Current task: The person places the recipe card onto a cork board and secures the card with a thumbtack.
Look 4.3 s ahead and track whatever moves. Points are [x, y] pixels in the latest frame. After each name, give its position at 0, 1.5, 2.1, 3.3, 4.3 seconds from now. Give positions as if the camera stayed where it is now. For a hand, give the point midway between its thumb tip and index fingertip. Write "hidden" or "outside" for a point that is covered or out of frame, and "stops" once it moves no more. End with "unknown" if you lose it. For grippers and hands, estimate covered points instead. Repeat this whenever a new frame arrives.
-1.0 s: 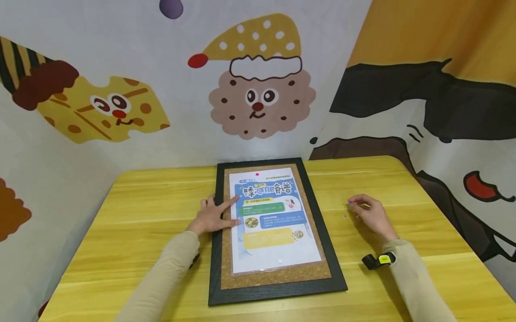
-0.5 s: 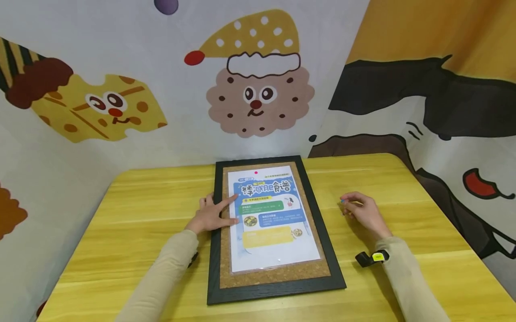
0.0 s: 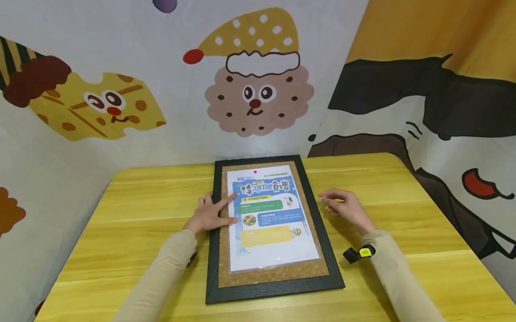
blue thumbtack: [324, 199] [259, 205] [241, 208] [230, 211] [230, 213]
right hand: [324, 198] [258, 202] [240, 207] [230, 210] [230, 210]

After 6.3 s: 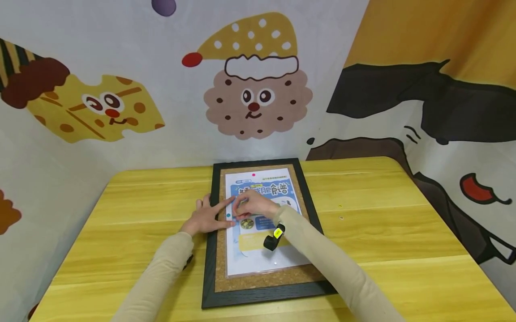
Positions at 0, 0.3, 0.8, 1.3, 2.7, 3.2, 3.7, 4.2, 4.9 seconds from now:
right hand: [234, 213] [238, 209] [252, 207] [264, 208] [302, 206] [325, 202] [344, 198] [346, 208] [347, 207]

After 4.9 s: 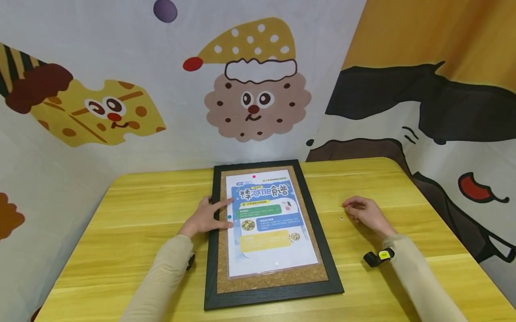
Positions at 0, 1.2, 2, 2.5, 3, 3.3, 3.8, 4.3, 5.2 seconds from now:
yellow thumbtack: hidden [341, 210] [338, 204] [331, 203] [323, 205] [318, 203] [311, 200] [306, 197] [299, 198]
right hand: [347, 207] [342, 208] [342, 203] [334, 202] [326, 203] [321, 203] [312, 202] [306, 199] [301, 200]

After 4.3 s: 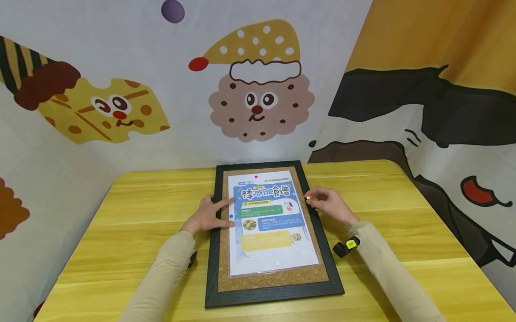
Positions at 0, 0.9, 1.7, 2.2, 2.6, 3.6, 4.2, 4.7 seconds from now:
yellow thumbtack: [308, 198] [301, 199] [298, 203] stops

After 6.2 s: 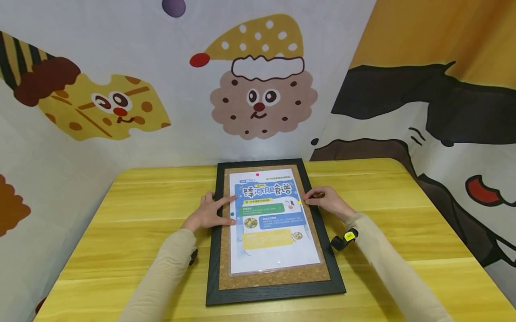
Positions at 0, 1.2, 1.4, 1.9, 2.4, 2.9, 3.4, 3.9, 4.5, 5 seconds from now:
white thumbtack: hidden [346, 218] [346, 218] [346, 218] [345, 218] [342, 216] [336, 216] [330, 214] [320, 215] [311, 216]
right hand: [307, 200] [342, 212] [345, 212] [348, 216] [347, 219] [347, 216] [339, 214] [334, 217] [325, 216] [314, 217]

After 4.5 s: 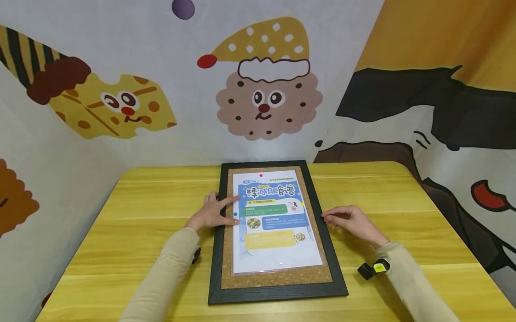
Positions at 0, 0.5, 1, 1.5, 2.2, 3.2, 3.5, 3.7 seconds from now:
white thumbtack: [323, 216] [314, 217] [303, 220] [294, 227] [280, 244] [280, 261] stops
right hand: [328, 218] [317, 219] [305, 223] [297, 230] [280, 248] [280, 264] stops

